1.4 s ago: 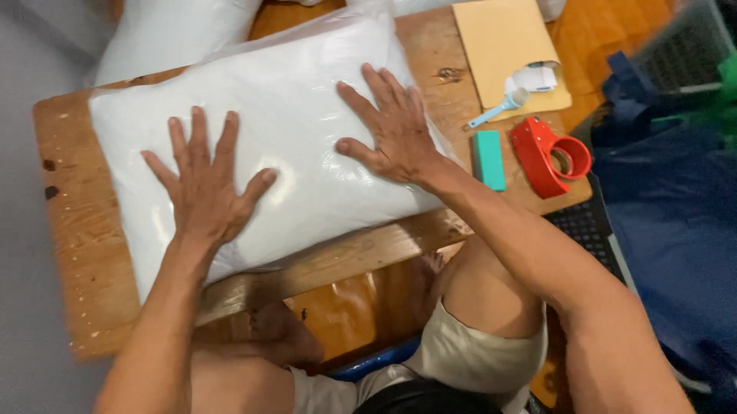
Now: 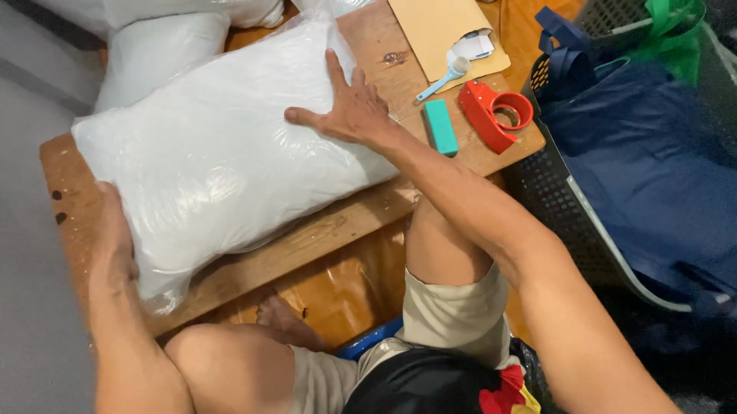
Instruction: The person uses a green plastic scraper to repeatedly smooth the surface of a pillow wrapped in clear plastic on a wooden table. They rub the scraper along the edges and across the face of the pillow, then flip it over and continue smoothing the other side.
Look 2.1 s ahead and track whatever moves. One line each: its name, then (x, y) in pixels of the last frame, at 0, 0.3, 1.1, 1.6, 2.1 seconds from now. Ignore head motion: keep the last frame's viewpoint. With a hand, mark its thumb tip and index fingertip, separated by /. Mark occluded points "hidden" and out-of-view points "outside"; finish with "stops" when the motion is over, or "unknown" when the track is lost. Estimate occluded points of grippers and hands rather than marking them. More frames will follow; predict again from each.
left hand: (93, 179)/(94, 186) (108, 181)/(73, 204) (251, 149)/(211, 109) (252, 150)/(206, 109) (197, 165)/(136, 143)
right hand: (285, 113)/(329, 49) (289, 99)/(328, 47) (265, 120)/(278, 66) (261, 120)/(275, 66) (268, 99)/(284, 43)

